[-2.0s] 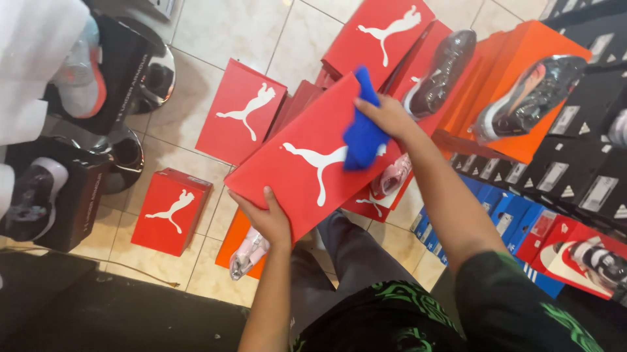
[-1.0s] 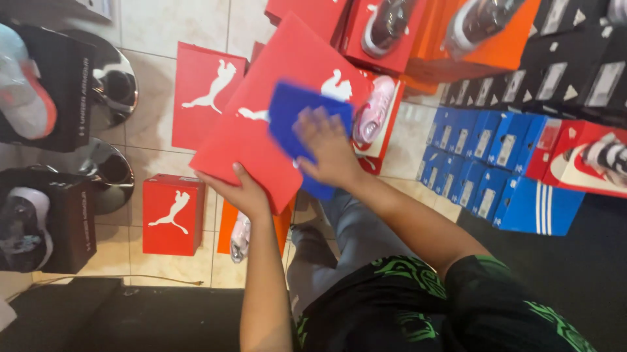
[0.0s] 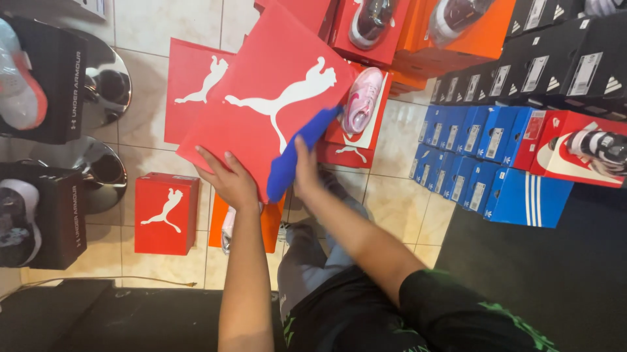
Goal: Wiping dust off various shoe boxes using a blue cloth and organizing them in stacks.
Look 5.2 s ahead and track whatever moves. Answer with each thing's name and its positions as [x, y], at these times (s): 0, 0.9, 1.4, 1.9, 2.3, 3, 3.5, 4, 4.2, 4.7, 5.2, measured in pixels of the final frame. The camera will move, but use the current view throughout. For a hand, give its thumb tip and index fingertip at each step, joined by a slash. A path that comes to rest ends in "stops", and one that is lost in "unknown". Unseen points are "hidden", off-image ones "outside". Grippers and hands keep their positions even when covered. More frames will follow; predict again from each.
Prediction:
blue cloth: [297, 152] [307, 142] [280, 177] [333, 94] [293, 160] [276, 190] [301, 146] [316, 120] [341, 90] [275, 186] [311, 127]
large red Puma shoe box: [271, 103] [268, 101] [266, 104] [263, 104] [265, 103] [265, 106] [263, 105] [262, 103] [263, 103] [265, 103] [256, 103]
right hand: [297, 131]/[301, 128] [303, 116]/[308, 116] [279, 149]/[283, 148] [336, 71]/[332, 77] [293, 135]/[297, 136] [282, 158]/[269, 169] [302, 124]/[295, 133] [319, 93]/[315, 103] [336, 70]/[327, 72] [278, 151]/[276, 155] [316, 100]/[307, 108]

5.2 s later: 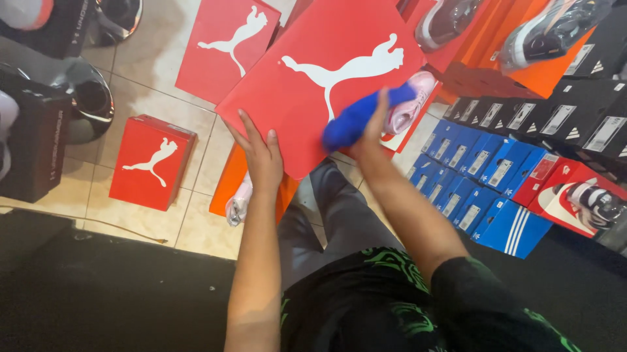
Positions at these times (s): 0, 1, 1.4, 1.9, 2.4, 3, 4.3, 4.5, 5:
blue cloth: [361, 117] [304, 160] [273, 148] [273, 147] [238, 117] [241, 125] [272, 53] [327, 7] outside
large red Puma shoe box: [323, 78] [325, 85] [322, 81] [323, 81] [324, 79] [324, 81] [330, 77] [333, 82] [339, 72]
left hand: [272, 131]/[240, 107] [323, 207]/[306, 185] [292, 173]/[277, 154] [281, 165]/[273, 147] [253, 140]/[238, 121] [255, 144]/[240, 123] [285, 23]/[289, 53] outside outside/[332, 16]
right hand: [380, 92]/[359, 96] [336, 159]/[308, 147] [292, 104]/[301, 55] [293, 105]/[303, 56] [293, 106]/[301, 57] [294, 106]/[302, 58] [297, 114]/[310, 62] [301, 118]/[311, 73] [297, 114]/[304, 71]

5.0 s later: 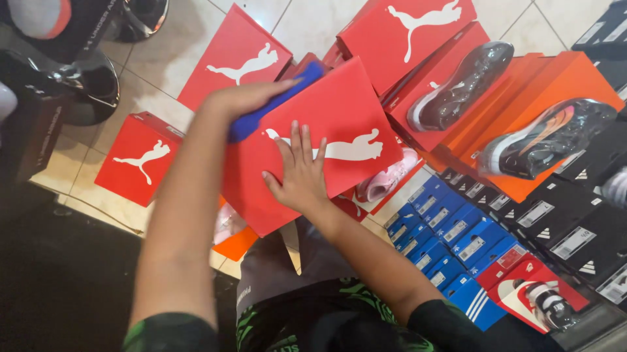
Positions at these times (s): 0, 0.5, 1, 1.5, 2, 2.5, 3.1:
blue cloth: [275, 102] [252, 115] [319, 61] [239, 125] [303, 77] [192, 171] [205, 225]
large red Puma shoe box: [309, 147] [306, 146] [303, 146] [306, 147] [301, 147] [293, 147] [309, 190]
left hand: [308, 93]/[300, 109] [275, 93]/[280, 117] [331, 63]/[329, 67] [263, 104]/[262, 113] [307, 77]/[308, 80] [182, 143]/[191, 135] [187, 223]/[183, 202]
right hand: [263, 174]/[276, 138] [264, 171]/[276, 137] [267, 174]/[274, 137] [263, 172]/[275, 137] [267, 172]/[276, 137] [326, 129]/[351, 98] [456, 160]/[432, 117]

